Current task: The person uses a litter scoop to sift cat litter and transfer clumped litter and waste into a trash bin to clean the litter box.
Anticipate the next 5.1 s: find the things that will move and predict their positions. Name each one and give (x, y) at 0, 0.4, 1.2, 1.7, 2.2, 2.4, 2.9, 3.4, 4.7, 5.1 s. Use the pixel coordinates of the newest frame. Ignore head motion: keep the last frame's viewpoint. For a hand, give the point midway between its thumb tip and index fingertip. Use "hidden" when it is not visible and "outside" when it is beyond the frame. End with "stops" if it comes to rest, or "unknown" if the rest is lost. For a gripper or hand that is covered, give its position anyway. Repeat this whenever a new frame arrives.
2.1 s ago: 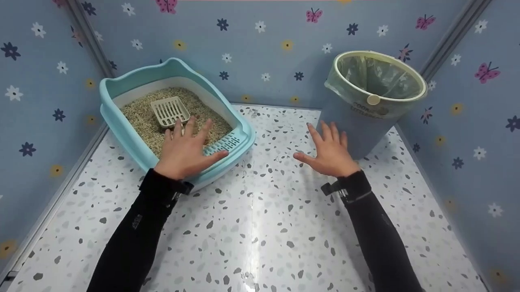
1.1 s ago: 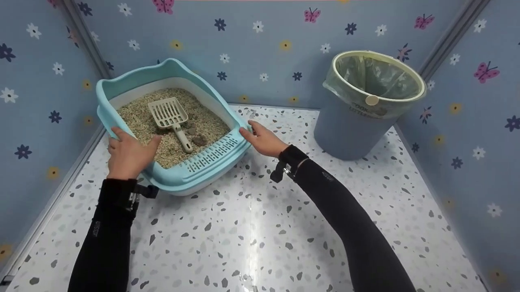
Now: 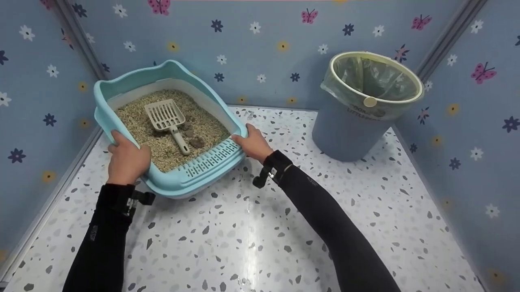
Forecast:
light blue litter box: (169, 127) (168, 127) (166, 127) (172, 129) (196, 135) (207, 137) (228, 140) (234, 140) (251, 145) (254, 149)
left hand: (120, 132) (121, 134) (118, 131) (123, 132) (145, 129) (155, 128) (177, 126) (181, 125) (203, 126) (205, 129)
right hand: (236, 125) (235, 124) (231, 122) (235, 128) (253, 139) (261, 145) (277, 156) (272, 140) (287, 151) (292, 153)

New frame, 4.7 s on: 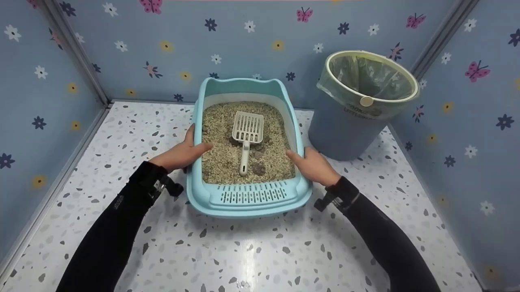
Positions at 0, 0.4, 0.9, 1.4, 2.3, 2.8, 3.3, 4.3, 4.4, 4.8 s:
light blue litter box: (247, 146) (251, 150) (254, 154) stops
beige slotted litter scoop: (248, 131) (248, 131) (248, 131) (248, 131) (253, 136) (250, 136) (247, 136) (286, 171) (287, 174) (287, 177)
left hand: (198, 127) (201, 131) (204, 136) stops
right hand: (284, 152) (288, 153) (293, 158) (296, 141) (246, 162) (252, 156) (261, 141) (300, 145) (300, 146) (296, 149)

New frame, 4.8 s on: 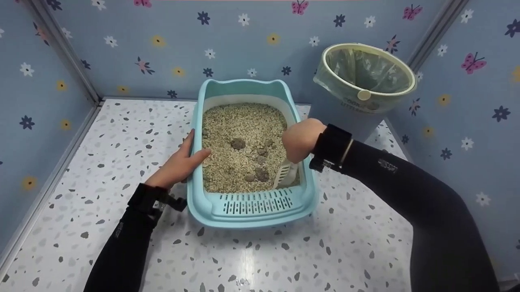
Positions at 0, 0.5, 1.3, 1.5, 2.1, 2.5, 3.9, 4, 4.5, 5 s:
beige slotted litter scoop: (285, 174) (277, 177) (267, 177) (263, 177) (250, 174) (233, 166) (223, 152) (224, 149) (228, 131) (235, 116)
large brown litter clump: (262, 174) (262, 174) (258, 173) (255, 173) (246, 172) (228, 167) (223, 154) (224, 152) (228, 136) hidden
right hand: (293, 145) (280, 157) (283, 163) (279, 167) (264, 168) (243, 164) (237, 151) (237, 150) (242, 139) (248, 130)

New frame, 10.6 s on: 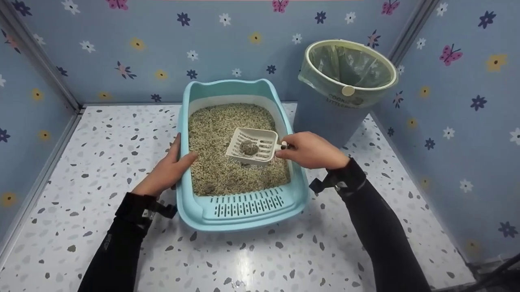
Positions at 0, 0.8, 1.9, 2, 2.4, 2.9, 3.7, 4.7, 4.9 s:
beige slotted litter scoop: (254, 146) (269, 121) (344, 61) (345, 63) (345, 62) (344, 59) (321, 55) (271, 164) (273, 168)
large brown litter clump: (249, 148) (263, 122) (337, 64) (335, 68) (339, 74) hidden hidden hidden hidden
right hand: (273, 152) (292, 129) (355, 75) (356, 76) (363, 80) (367, 68) (339, 74) (276, 142) (274, 142)

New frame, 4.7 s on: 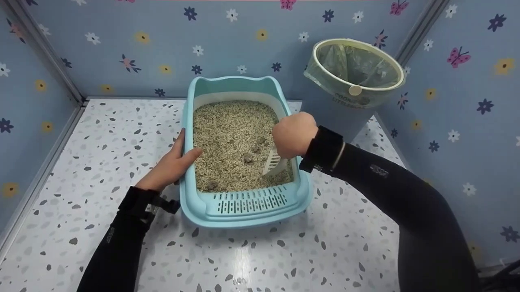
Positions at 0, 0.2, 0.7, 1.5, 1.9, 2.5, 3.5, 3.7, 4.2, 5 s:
beige slotted litter scoop: (275, 162) (277, 166) (274, 165) (250, 157) (244, 156) (241, 154) (232, 151) (229, 149) (226, 147) (222, 142)
small brown litter clump: (248, 157) (248, 157) (248, 157) (238, 155) (233, 155) (230, 153) (223, 151) (220, 150) (217, 148) (212, 143)
right hand: (281, 140) (279, 140) (278, 140) (263, 145) (259, 149) (252, 152) (244, 147) (240, 147) (236, 148) (234, 147)

